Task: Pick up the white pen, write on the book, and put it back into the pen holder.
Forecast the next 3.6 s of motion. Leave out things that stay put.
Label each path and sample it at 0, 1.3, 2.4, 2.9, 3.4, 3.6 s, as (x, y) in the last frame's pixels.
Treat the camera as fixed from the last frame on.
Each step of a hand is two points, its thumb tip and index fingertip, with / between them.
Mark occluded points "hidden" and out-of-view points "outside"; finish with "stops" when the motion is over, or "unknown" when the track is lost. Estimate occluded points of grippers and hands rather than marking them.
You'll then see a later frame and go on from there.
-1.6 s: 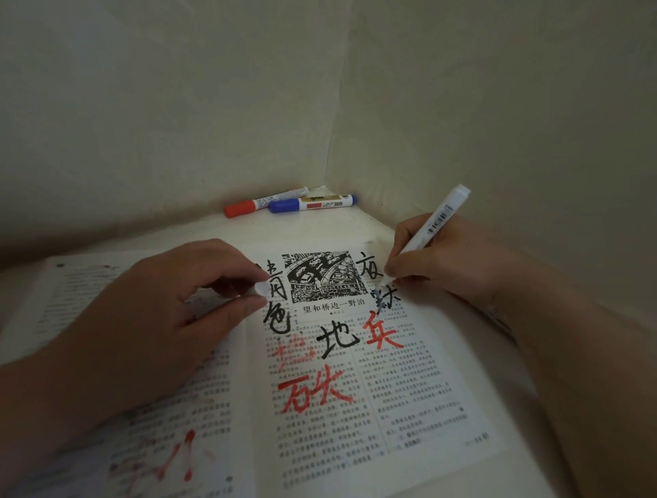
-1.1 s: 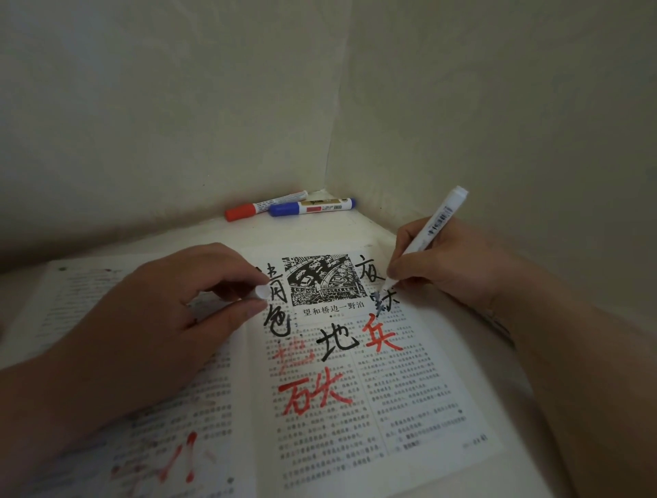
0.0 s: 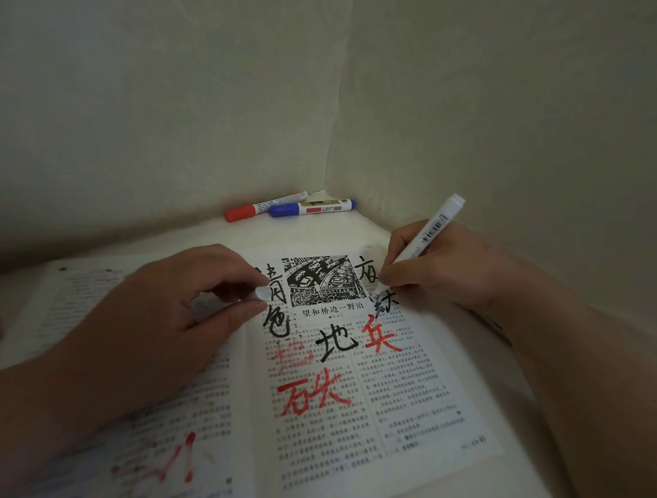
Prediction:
white marker pen: (422, 240) (355, 262) (275, 277) (264, 248) outside outside
white pen cap: (262, 294) (251, 294) (191, 275) (178, 254) outside outside
left hand: (263, 298)/(268, 288) (271, 298)/(278, 272) (189, 213)/(203, 262) (215, 239)/(203, 220) (153, 206)/(137, 244) (158, 209)/(119, 247)
right hand: (380, 275)/(391, 277) (294, 278)/(312, 264) (272, 286)/(267, 271) (314, 242)/(312, 236) outside unknown

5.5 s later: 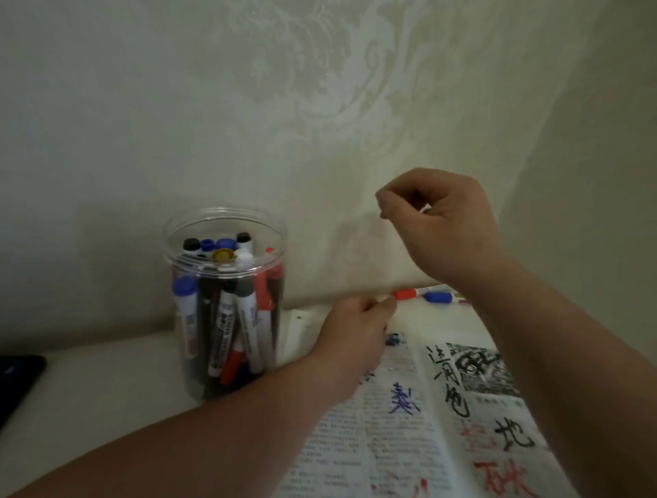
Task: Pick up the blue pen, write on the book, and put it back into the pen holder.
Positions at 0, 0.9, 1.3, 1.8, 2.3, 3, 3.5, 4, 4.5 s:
blue marker pen: (455, 298) (481, 298) (476, 377) (469, 370) (512, 348) (602, 395) (585, 405) (579, 413) (581, 424)
blue pen cap: (438, 297) (465, 285) (466, 306) (467, 338) (469, 382) (476, 403) (484, 414) (480, 418) (481, 419)
left hand: (393, 299)/(384, 325) (469, 419)/(437, 346) (503, 396)/(488, 374) (509, 389)/(505, 383) (534, 408)/(520, 373) (491, 416)/(500, 389) (507, 430)/(503, 406) (504, 438)/(496, 412) (505, 436)/(500, 410)
right hand: (384, 191)/(376, 200) (502, 305)/(493, 300) (508, 392)/(509, 388) (510, 389)/(498, 375) (556, 340)/(553, 366) (581, 442)/(587, 435) (553, 435)/(573, 439) (565, 459)/(580, 459) (558, 466)/(572, 457)

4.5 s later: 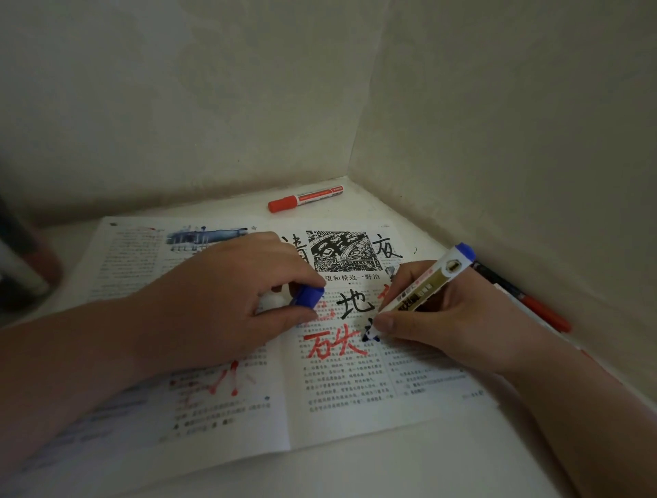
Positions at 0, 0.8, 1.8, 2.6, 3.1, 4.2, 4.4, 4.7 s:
blue marker pen: (423, 289) (443, 268) (444, 271) (445, 280) (450, 271) (386, 189) (377, 214) (355, 235)
blue pen cap: (308, 297) (309, 296) (305, 299) (307, 298) (307, 300) (293, 283) (296, 284) (303, 288)
left hand: (318, 306)/(325, 284) (316, 311)/(332, 273) (318, 318)/(317, 290) (316, 316)/(319, 287) (317, 316)/(320, 286) (312, 301)/(312, 273) (312, 300)/(313, 268) (315, 307)/(322, 268)
right hand: (367, 324)/(387, 314) (388, 294)/(408, 295) (386, 292)/(408, 292) (391, 314)/(410, 309) (396, 293)/(421, 299) (348, 218)/(352, 221) (337, 234)/(347, 239) (312, 248)/(327, 254)

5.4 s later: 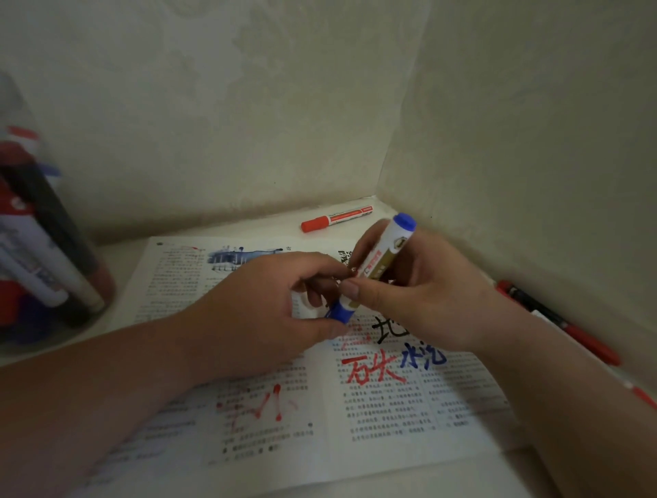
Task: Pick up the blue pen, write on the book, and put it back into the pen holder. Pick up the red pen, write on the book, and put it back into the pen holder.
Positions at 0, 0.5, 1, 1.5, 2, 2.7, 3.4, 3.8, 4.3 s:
blue marker pen: (377, 262) (356, 257) (337, 248) (337, 231) outside hidden hidden hidden hidden
blue pen cap: (340, 312) (334, 312) (318, 301) (300, 289) outside hidden hidden hidden hidden
red whiteboard marker: (341, 217) (341, 217) (341, 217) (341, 217) (341, 217) (341, 217) (341, 217) (328, 222) (363, 273)
left hand: (354, 330)/(361, 288) (356, 319)/(339, 307) (340, 306)/(317, 294) (310, 240)/(298, 269) (214, 195)/(181, 228) (237, 219)/(252, 214) (243, 218)/(245, 218) (279, 242)/(281, 243) (341, 273)/(335, 276)
right hand: (339, 283)/(342, 272) (326, 271)/(333, 272) (313, 271)/(335, 277) (329, 229)/(365, 174) outside outside (320, 201)/(318, 200) (328, 217)/(318, 212) (353, 273)/(343, 266)

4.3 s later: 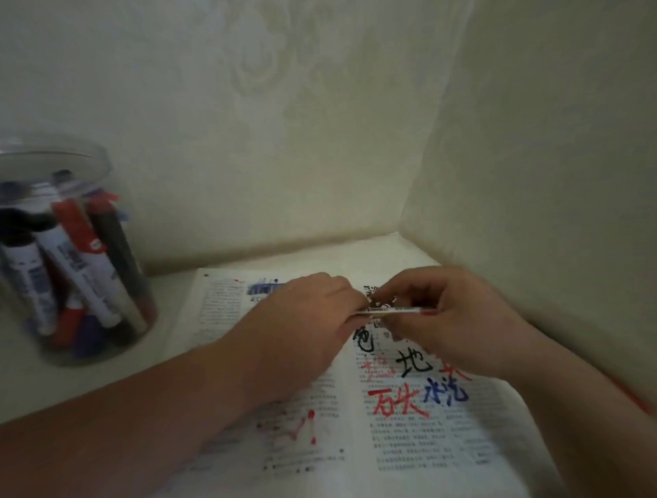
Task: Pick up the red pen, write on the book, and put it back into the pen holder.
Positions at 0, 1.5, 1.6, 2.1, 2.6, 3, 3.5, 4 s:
red whiteboard marker: (390, 311) (458, 299) (444, 293) (460, 287) (455, 330) (437, 334) (428, 334) (412, 332)
open printed book: (346, 378) (347, 373) (345, 369) (337, 351) (351, 364) (350, 360) (331, 351) (329, 351)
left hand: (370, 311)/(364, 312) (382, 444)/(363, 315) (380, 435)/(360, 313) (376, 409)/(360, 305) (378, 432)/(362, 307) (412, 470)/(377, 335) (376, 438)/(357, 306) (373, 435)/(353, 323)
right hand: (381, 311)/(372, 305) (431, 258)/(449, 289) (430, 252)/(426, 293) (434, 229)/(438, 281) (418, 371)/(422, 353) (399, 367)/(388, 358) (379, 364)/(389, 358) (365, 362)/(374, 360)

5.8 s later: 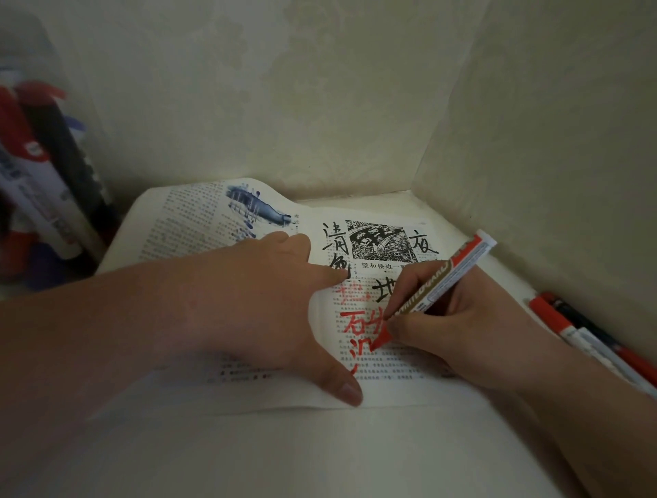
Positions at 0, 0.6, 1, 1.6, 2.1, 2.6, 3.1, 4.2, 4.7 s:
red whiteboard marker: (433, 289) (429, 300) (442, 293) (453, 287) (450, 290) (449, 296) (488, 253) (401, 242) (374, 246)
red pen cap: hidden hidden hidden hidden hidden hidden (346, 260) (328, 234) (318, 233)
left hand: (371, 401)/(354, 273) (369, 402)/(354, 269) (369, 402)/(355, 269) (370, 402)/(354, 264) (371, 405)/(355, 265) (374, 405)/(359, 269) (354, 265)/(379, 231) (369, 237)/(364, 237) (330, 182)/(325, 230)
right hand: (379, 329)/(394, 327) (380, 333)/(385, 334) (393, 337)/(402, 337) (397, 321)/(409, 323) (405, 327)/(409, 328) (401, 338)/(409, 336) (456, 277)/(439, 256) (439, 249)/(433, 228) (421, 260)/(406, 258)

